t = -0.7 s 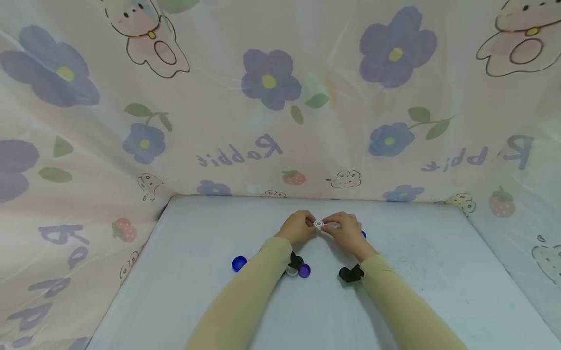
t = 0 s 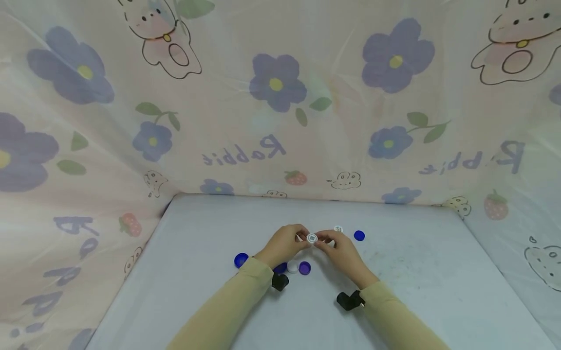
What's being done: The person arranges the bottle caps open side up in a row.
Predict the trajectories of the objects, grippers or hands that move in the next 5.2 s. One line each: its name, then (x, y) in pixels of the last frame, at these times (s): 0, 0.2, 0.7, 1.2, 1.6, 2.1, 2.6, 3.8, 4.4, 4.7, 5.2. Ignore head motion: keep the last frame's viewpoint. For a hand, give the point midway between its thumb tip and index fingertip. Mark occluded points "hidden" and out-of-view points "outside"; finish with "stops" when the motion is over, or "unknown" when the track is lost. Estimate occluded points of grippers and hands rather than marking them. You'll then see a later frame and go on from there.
small white bottle cap: (312, 238) (312, 239) (313, 238) (313, 239) (313, 240) (313, 242) (313, 242) (318, 263) (317, 267) stops
left hand: (313, 242) (313, 244) (314, 243) (315, 244) (314, 244) (315, 244) (317, 244) (321, 268) (318, 272) stops
right hand: (317, 241) (317, 242) (318, 240) (319, 241) (319, 242) (320, 246) (321, 242) (322, 267) (323, 271) stops

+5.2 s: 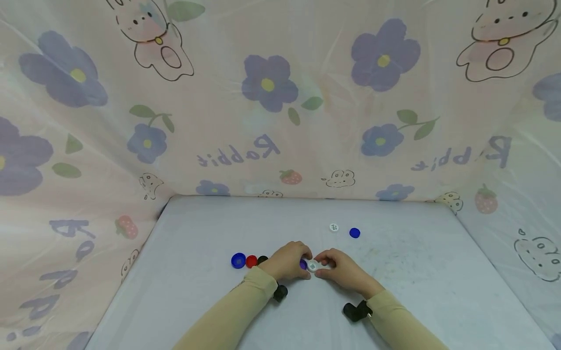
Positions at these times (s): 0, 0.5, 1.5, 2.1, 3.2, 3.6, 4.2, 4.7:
white bottle cap with printed top: (334, 227) (334, 227) (334, 227) (333, 227) (327, 228) (322, 233) (320, 245) (318, 245)
left hand: (314, 270) (313, 270) (332, 234) (330, 235) (327, 233) (322, 237) (320, 249) (318, 251)
right hand: (318, 269) (319, 269) (342, 226) (340, 231) (333, 231) (327, 235) (324, 247) (323, 248)

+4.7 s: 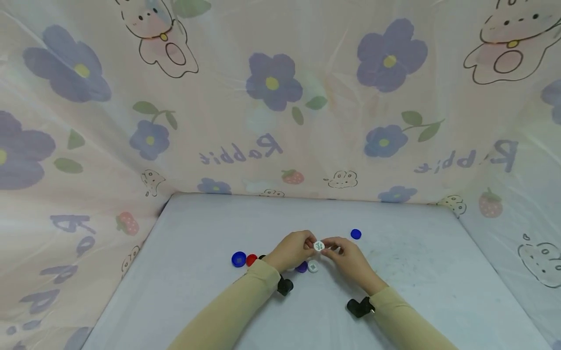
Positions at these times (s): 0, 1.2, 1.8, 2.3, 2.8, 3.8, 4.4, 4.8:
white bottle cap with printed top: (319, 246) (320, 244) (320, 242) (320, 243) (322, 242) (327, 254) (326, 265) (325, 265)
left hand: (319, 251) (322, 247) (321, 247) (322, 244) (322, 242) (327, 258) (327, 270) (325, 271)
right hand: (324, 249) (326, 245) (327, 246) (328, 246) (327, 244) (331, 259) (329, 270) (329, 272)

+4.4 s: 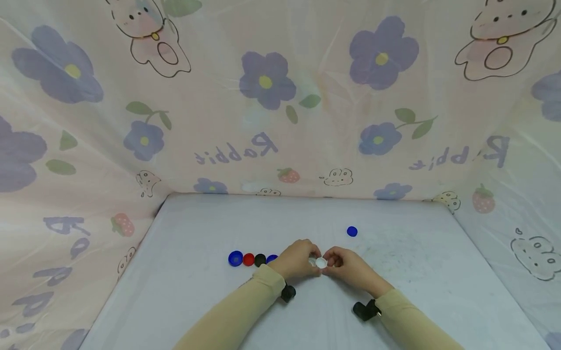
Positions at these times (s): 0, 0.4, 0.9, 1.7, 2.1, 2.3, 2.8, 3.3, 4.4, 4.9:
small blue bottle cap: (352, 231) (352, 231) (352, 231) (352, 231) (352, 231) (352, 231) (352, 231) (352, 231) (345, 239) (343, 237)
left hand: (323, 268) (321, 269) (320, 270) (321, 270) (321, 269) (324, 263) (340, 247) (349, 237) (346, 245) (345, 243)
right hand: (326, 268) (326, 269) (326, 270) (325, 269) (326, 269) (331, 264) (352, 248) (361, 234) (352, 241) (349, 240)

